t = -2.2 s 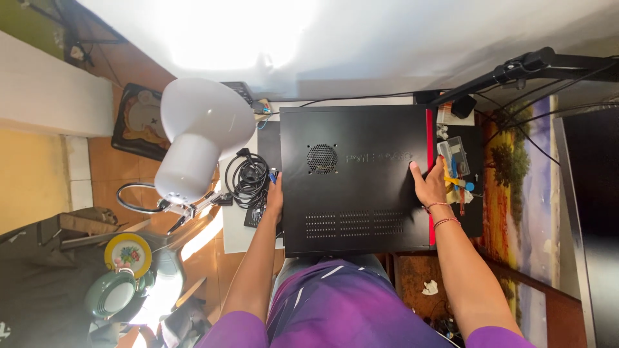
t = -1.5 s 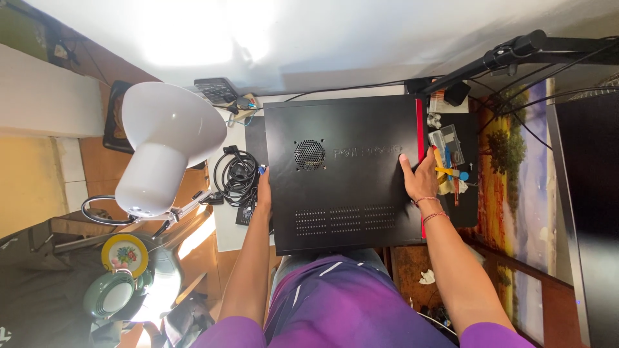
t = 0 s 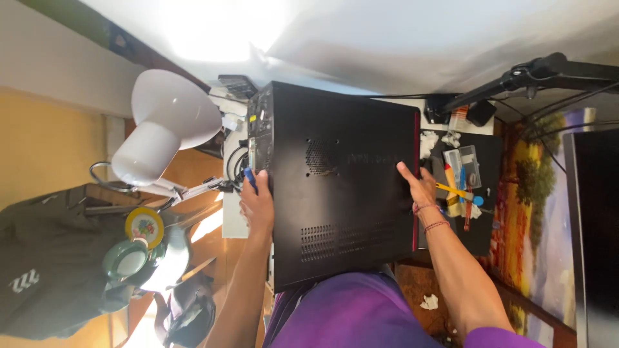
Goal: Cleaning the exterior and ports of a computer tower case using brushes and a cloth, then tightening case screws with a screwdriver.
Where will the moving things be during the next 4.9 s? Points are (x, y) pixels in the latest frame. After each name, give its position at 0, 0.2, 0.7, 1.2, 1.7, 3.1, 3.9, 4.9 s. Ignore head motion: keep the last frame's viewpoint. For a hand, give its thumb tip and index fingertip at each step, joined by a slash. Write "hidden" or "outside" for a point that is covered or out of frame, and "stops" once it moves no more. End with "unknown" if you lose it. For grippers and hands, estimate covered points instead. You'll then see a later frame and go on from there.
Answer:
black computer tower case: (339, 184) (338, 188) (343, 191) (341, 198) (339, 200) (343, 200) (347, 196) (343, 191)
blue-handled screwdriver: (251, 179) (273, 182) (308, 176) (317, 184) (312, 107) (339, 101) (358, 84) (274, 146)
left hand: (261, 173)/(258, 173) (284, 176)/(266, 172) (319, 177)/(286, 164) (323, 198)/(323, 180) (322, 106)/(320, 91) (357, 103)/(341, 94) (358, 92)/(362, 63) (294, 151)/(284, 144)
right hand: (399, 166)/(406, 171) (407, 160)/(410, 168) (338, 138)/(364, 89) (333, 149)/(364, 77) (336, 148)/(367, 74) (351, 149)/(378, 73) (362, 147)/(386, 71) (364, 143)/(387, 69)

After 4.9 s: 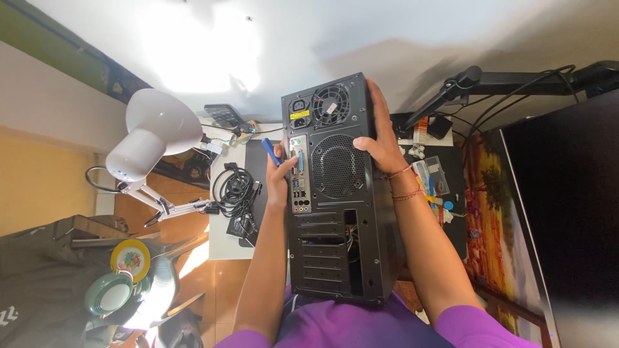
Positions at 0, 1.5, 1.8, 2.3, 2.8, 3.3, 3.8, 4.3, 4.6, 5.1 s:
blue-handled screwdriver: (273, 155) (281, 140) (326, 119) (390, 113) (393, 92) (384, 91) stops
left hand: (291, 158)/(282, 153) (307, 147)/(292, 114) (321, 127)/(327, 122) (389, 127)/(386, 91) (380, 140)/(354, 86) (379, 142)/(355, 90) (379, 143)/(354, 90) (378, 142)/(354, 90) (379, 143)/(367, 95) (379, 142)/(368, 102)
right hand: (356, 141)/(371, 80) (376, 139)/(373, 111) (381, 132)/(385, 112) (392, 114)/(393, 99) (398, 85)/(402, 79) (385, 88)/(384, 73) (376, 82)/(371, 78) (390, 82)/(380, 78) (383, 84)/(385, 62) (385, 86)/(389, 69)

